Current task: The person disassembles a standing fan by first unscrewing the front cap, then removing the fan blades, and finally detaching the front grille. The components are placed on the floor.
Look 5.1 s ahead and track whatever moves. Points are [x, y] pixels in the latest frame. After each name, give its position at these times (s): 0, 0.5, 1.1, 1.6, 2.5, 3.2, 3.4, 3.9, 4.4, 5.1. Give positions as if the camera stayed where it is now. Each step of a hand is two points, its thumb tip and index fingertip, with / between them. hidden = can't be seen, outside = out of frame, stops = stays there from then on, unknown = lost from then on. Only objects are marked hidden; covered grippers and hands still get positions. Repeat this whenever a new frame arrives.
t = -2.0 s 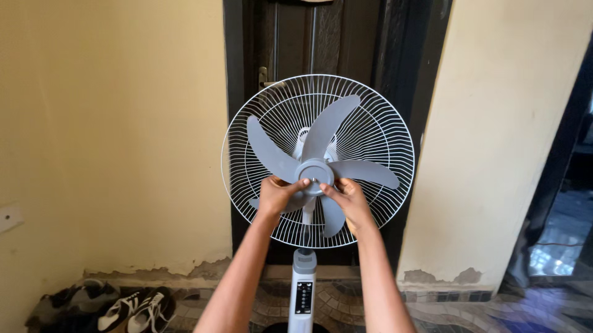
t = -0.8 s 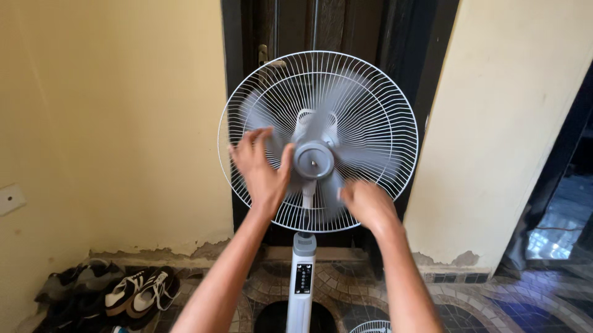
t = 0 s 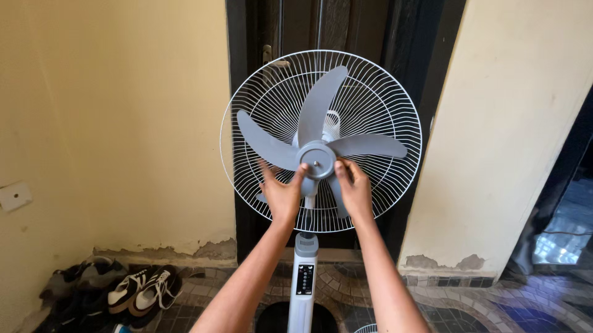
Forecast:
grey five-blade fan propeller: [317, 161] [319, 160] [317, 161] [317, 160] [318, 160] [319, 160] [317, 160] [318, 161] [315, 163] [305, 232]
left hand: [306, 165]/[259, 155] [315, 163]/[309, 159] [305, 156]/[276, 140] [307, 161]/[262, 147] [315, 159]/[303, 155] [316, 158]/[304, 153] [315, 158]/[307, 153] [314, 159]/[303, 152] [310, 164]/[298, 158] [296, 239]/[282, 231]
right hand: [335, 166]/[334, 163] [325, 168]/[322, 161] [339, 176]/[351, 165] [345, 160]/[346, 158] [325, 171]/[323, 163] [326, 171]/[322, 160] [324, 171]/[323, 158] [322, 171]/[323, 160] [320, 174]/[318, 164] [314, 244]/[318, 232]

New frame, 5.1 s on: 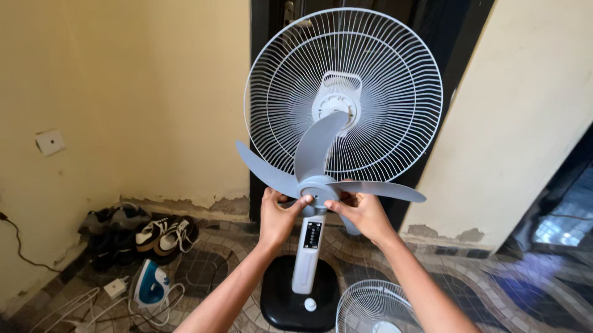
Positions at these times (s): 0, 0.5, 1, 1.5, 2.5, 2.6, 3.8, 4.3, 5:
grey five-blade fan propeller: [318, 193] [323, 242] [330, 261] [329, 259] [327, 249] [326, 248] [336, 288] [344, 294] [399, 317]
left hand: [310, 200]/[296, 192] [306, 247]/[322, 239] [320, 274]/[325, 267] [318, 273]/[318, 263] [328, 268]/[320, 260] [325, 264]/[318, 256] [324, 306]/[331, 301] [329, 303]/[349, 291] [325, 314]/[325, 313]
right hand: [326, 205]/[330, 194] [340, 267]/[335, 246] [346, 272]/[341, 270] [371, 253]/[362, 251] [339, 267]/[331, 256] [342, 261]/[336, 253] [356, 303]/[353, 267] [347, 321]/[341, 275] [392, 328]/[403, 302]

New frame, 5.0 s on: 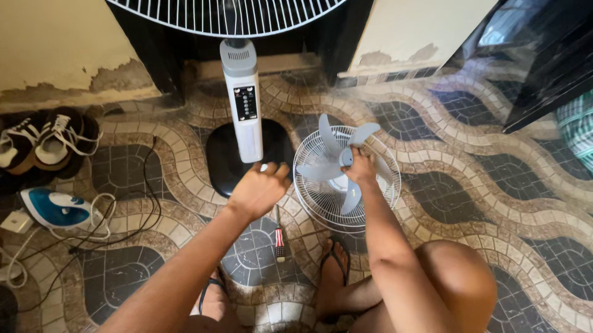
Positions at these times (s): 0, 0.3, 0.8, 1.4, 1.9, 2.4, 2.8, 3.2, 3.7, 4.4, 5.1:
grey five-blade fan propeller: [348, 160] [342, 177] [346, 189] [346, 194] hidden hidden hidden hidden hidden hidden hidden
standing fan with white rear grille: [232, 11] [232, 11] [232, 11] [232, 11] outside outside outside outside outside outside outside
left hand: [275, 189]/[276, 187] [283, 190]/[284, 189] [274, 188]/[276, 186] [194, 34]/[193, 8] outside outside outside outside outside outside outside
right hand: [342, 170]/[351, 145] [336, 186]/[342, 163] [334, 175]/[343, 158] [270, 14]/outside outside outside outside outside outside outside outside

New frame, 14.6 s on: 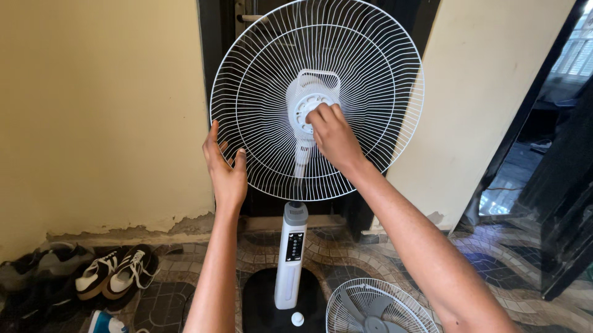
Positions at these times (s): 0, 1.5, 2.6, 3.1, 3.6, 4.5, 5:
left hand: [242, 151]/[214, 123] [241, 152]/[214, 123] [333, 273]/[333, 261] [316, 279]/[325, 277] [256, 157]/[236, 138] [249, 159]/[225, 139] [249, 157]/[225, 137]
right hand: [314, 130]/[309, 122] [313, 126]/[315, 122] [317, 130]/[316, 122] [318, 130]/[314, 118] [314, 127]/[323, 121] [311, 128]/[324, 118] [310, 129]/[316, 120]

